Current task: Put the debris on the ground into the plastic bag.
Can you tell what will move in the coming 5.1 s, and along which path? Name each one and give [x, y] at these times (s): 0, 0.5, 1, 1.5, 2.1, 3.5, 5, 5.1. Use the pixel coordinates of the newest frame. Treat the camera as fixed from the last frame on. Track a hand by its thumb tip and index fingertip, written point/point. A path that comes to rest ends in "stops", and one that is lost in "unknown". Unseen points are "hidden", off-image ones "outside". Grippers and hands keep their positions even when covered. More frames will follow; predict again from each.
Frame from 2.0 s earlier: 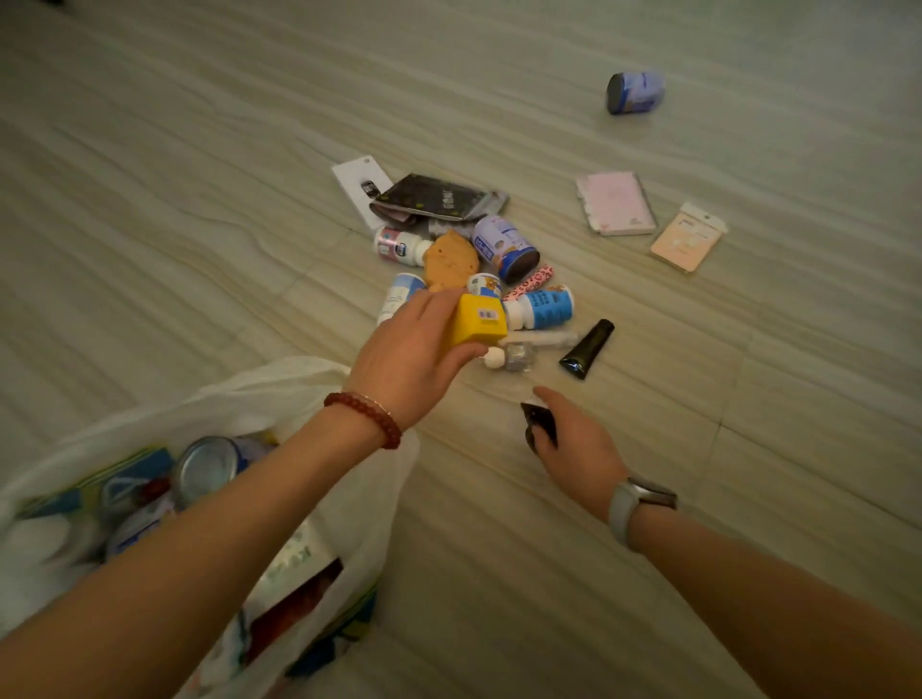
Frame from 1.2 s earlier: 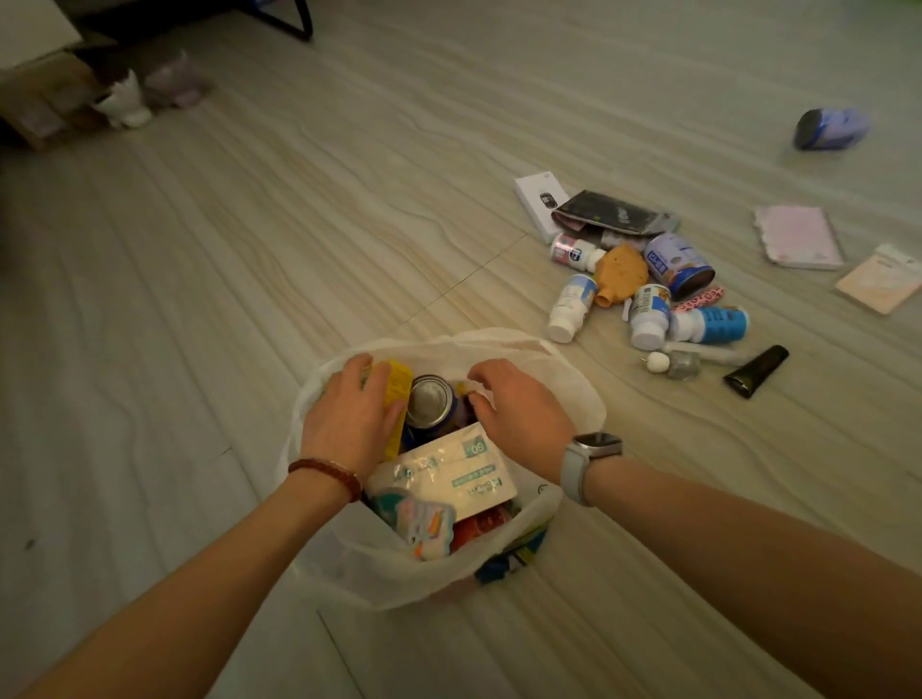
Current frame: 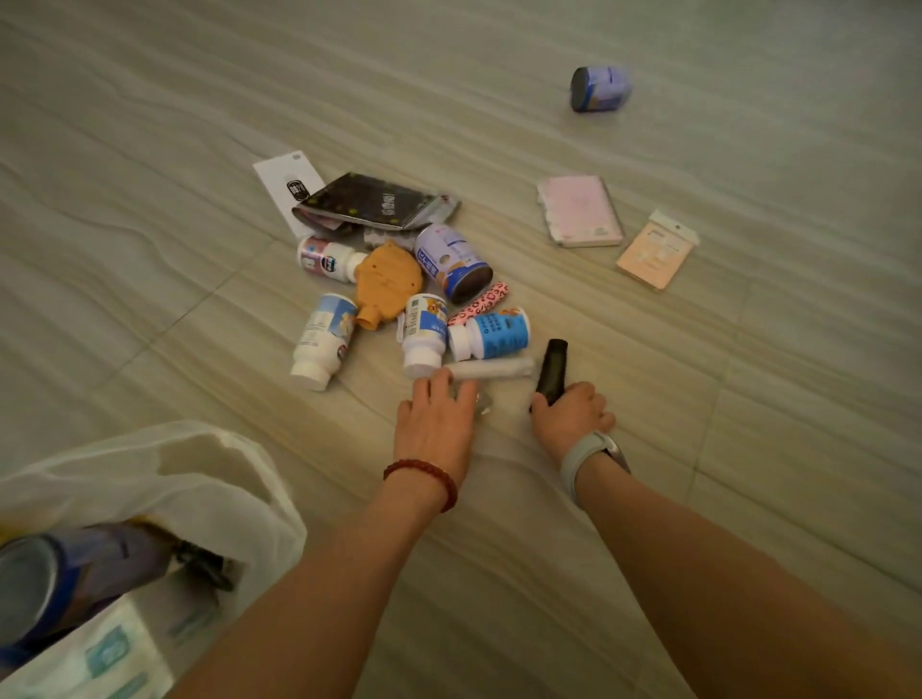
small clear bottle with white cap: [478, 402] [433, 435] outside outside outside stops
black tube: [550, 375] [536, 406] [132, 604] [157, 692] outside stops
white bottle with pale blue label: [324, 340] [324, 340] [324, 340] [324, 340] [324, 340] outside [236, 559] [236, 559]
slim white tube: [490, 369] [490, 369] [490, 369] [490, 369] [490, 369] [177, 606] [234, 647] [234, 647]
left hand: [461, 412]/[466, 381] [421, 447]/[430, 405] outside outside [286, 400]/[267, 348] outside [328, 384]/[315, 333] [374, 366]/[353, 325]
right hand: [539, 392]/[574, 395] [532, 426]/[548, 416] [152, 612]/[153, 573] [149, 683]/[130, 628] [468, 414]/[480, 366] [181, 630]/[174, 557] [478, 380]/[478, 321] [489, 369]/[482, 307]

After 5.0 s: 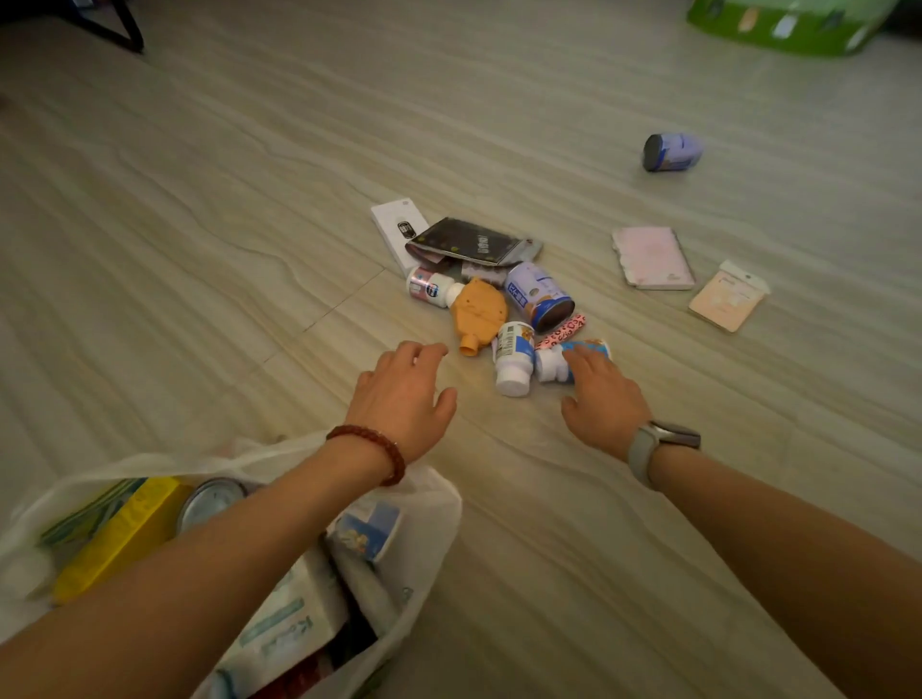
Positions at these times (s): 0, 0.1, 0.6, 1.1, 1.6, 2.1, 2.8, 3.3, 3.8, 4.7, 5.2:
white bottle with dog label: [514, 357] [514, 357] [522, 361] [375, 392] [181, 592] [115, 689] [115, 689] outside outside outside hidden
white bottle with bright blue label: [571, 359] [559, 364] [580, 394] [505, 422] [313, 543] [222, 588] [36, 637] outside outside outside hidden
white plastic bag: [245, 576] [245, 576] [245, 576] [245, 576] [245, 576] [274, 592] [210, 633] [215, 630] [219, 623] [247, 612] [247, 612]
left hand: [452, 381]/[441, 341] [480, 374]/[462, 339] [521, 377]/[492, 345] [363, 422]/[346, 362] [177, 622]/[161, 562] [66, 619]/outside outside outside outside outside [118, 365]/[125, 285]
right hand: [565, 395]/[567, 345] [573, 388]/[568, 333] [598, 389]/[588, 368] [482, 439]/[507, 403] [291, 582]/[319, 490] [192, 646]/[220, 526] outside/[40, 571] outside/[51, 627] outside [112, 616]/[89, 560] [463, 346]/[448, 305]

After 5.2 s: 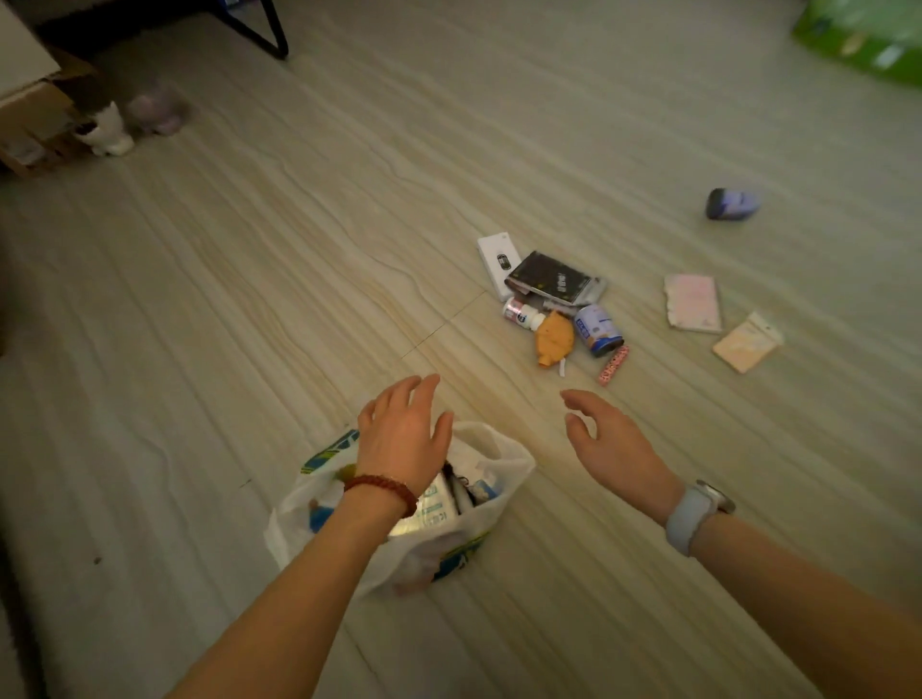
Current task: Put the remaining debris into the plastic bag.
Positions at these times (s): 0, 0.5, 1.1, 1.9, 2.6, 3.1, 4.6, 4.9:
black and silver snack packets: [555, 278] [555, 278] [555, 278] [555, 278] [555, 278] [549, 274] [420, 513] [386, 487]
white smart band box: [501, 262] [501, 262] [501, 262] [501, 262] [501, 262] [495, 269] [475, 397] [451, 420]

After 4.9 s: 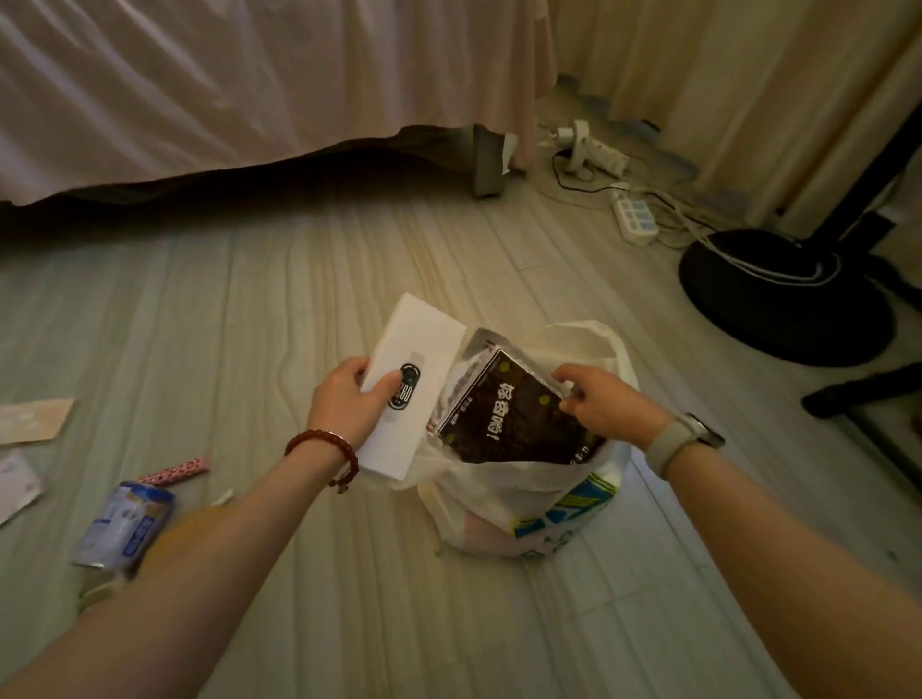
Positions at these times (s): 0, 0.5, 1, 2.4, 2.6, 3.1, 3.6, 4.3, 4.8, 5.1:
white plastic bag: [519, 461] [519, 461] [503, 463] [487, 436] [474, 425] [462, 470] [456, 465] stops
black and silver snack packets: [511, 412] [454, 396] [454, 396] [454, 396] [454, 396] [454, 396] [454, 396] [454, 396] [454, 396] hidden
white smart band box: [406, 385] [479, 397] [498, 366] [466, 448] stops
beige hair claw clip: hidden [102, 609] [102, 609] [102, 609] [102, 609] [102, 609] [102, 609] [99, 606] [18, 600] [139, 450]
orange ice-cream-shaped toy: [184, 533] [184, 533] [184, 533] [184, 533] [184, 533] [184, 533] [184, 533] [173, 547] [144, 510] [283, 378]
left hand: [399, 369]/[385, 365] [455, 390]/[447, 374] [387, 426]/[374, 439] [369, 260]/[378, 275] [336, 239]/[348, 247] [301, 477]/[306, 492] [317, 389]/[308, 363] [111, 616]/[48, 611] [60, 586]/[7, 590] [170, 448]/[126, 425]
right hand: [561, 397]/[542, 379] [504, 375]/[525, 334] [532, 352]/[562, 335] [568, 302]/[573, 325] [602, 314]/[598, 333] [588, 451]/[587, 466] [489, 403]/[499, 350] [199, 551]/[165, 518] [150, 510]/[162, 488] [286, 371]/[289, 340]

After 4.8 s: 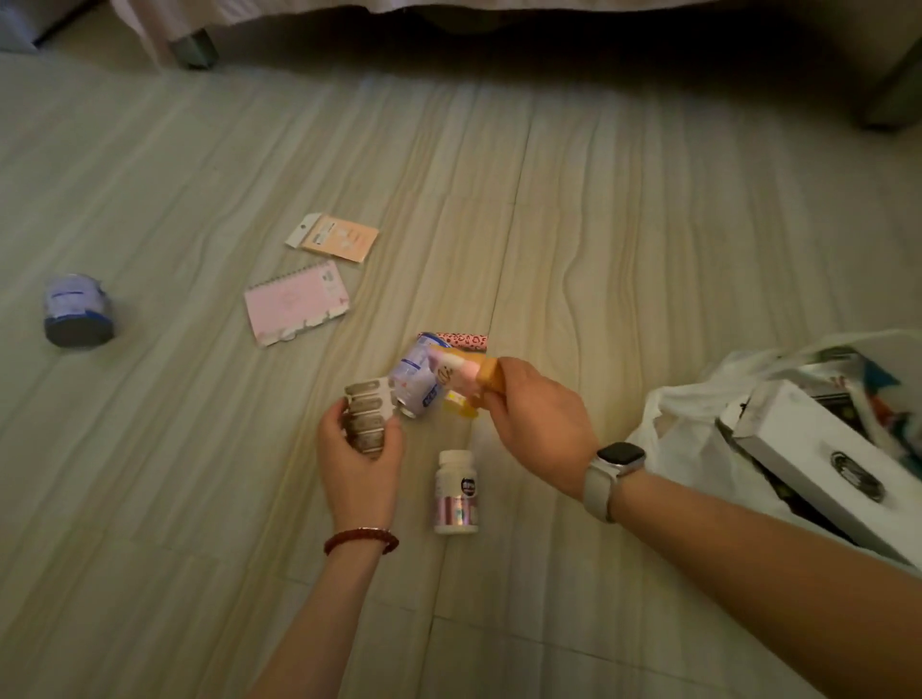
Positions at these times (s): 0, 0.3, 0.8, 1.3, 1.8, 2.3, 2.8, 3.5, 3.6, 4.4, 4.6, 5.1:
white plastic bag: [800, 461] [800, 461] [800, 461] [800, 461] [800, 461] [800, 461] [800, 461] [800, 461] [800, 461] [773, 472] stops
beige hair claw clip: [369, 414] [574, 336] outside [904, 408] [891, 397] stops
orange ice-cream-shaped toy: [468, 378] [706, 304] outside outside outside stops
purple can: [416, 375] [416, 375] [416, 375] [416, 375] [416, 375] [426, 366] [417, 364] outside outside outside stops
white bottle with pink label: [457, 491] [457, 491] [457, 491] [457, 491] [457, 491] [450, 493] [520, 446] outside outside hidden hidden hidden
left hand: [395, 416]/[357, 398] [597, 346]/[558, 299] outside/[914, 391] [921, 436]/outside [535, 354]/[521, 317] [434, 391]/[404, 360] [438, 386]/[398, 353] outside outside/[902, 396] outside outside [486, 247]/[479, 204]
right hand: [486, 384]/[493, 364] [754, 303]/[758, 261] outside outside [704, 342]/[688, 299] [439, 528]/[440, 433] [506, 491]/[509, 378] outside outside outside outside [634, 214]/[622, 169]

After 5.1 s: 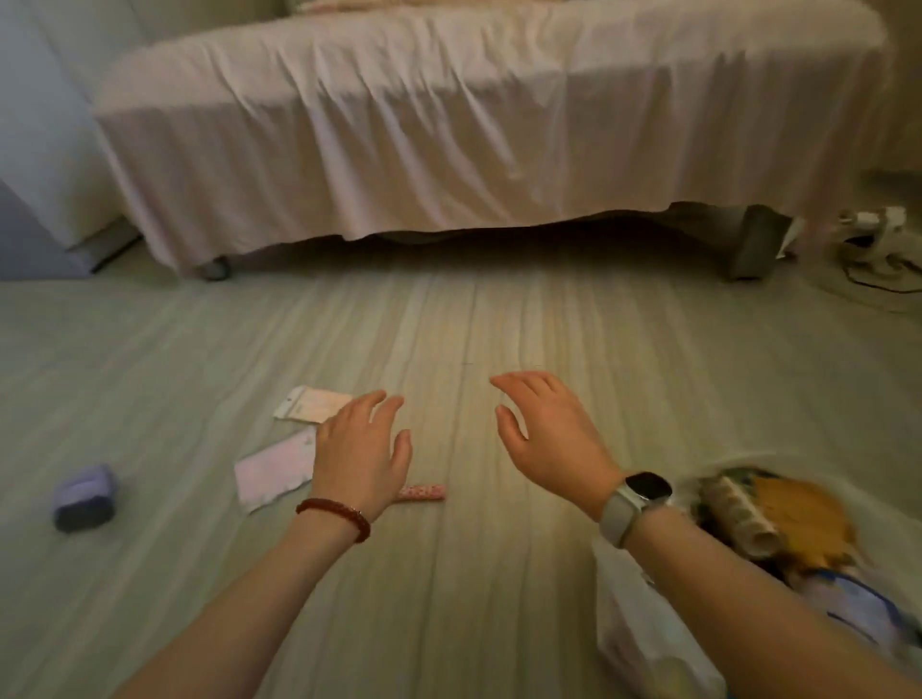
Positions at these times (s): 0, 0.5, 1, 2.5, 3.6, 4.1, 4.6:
white plastic bag: [764, 576] [764, 576] [764, 576] [764, 576] [753, 613] [777, 622] [592, 504]
pink spiral notebook: [277, 470] [293, 465] [302, 486] [742, 542] [717, 537] [648, 509] hidden
pink leopard-print stick: [418, 493] [388, 492] [405, 509] hidden hidden hidden hidden
left hand: [403, 430]/[399, 397] [271, 474]/[252, 446] [301, 484]/[264, 457] [723, 482]/[726, 468] [619, 441]/[610, 472] [570, 430]/[554, 427] [285, 465]/[276, 445]
right hand: [496, 403]/[489, 370] [394, 494]/[387, 461] [401, 508]/[400, 486] [817, 483]/[778, 467] [791, 547]/[790, 536] [645, 412]/[638, 377] [373, 445]/[374, 424]

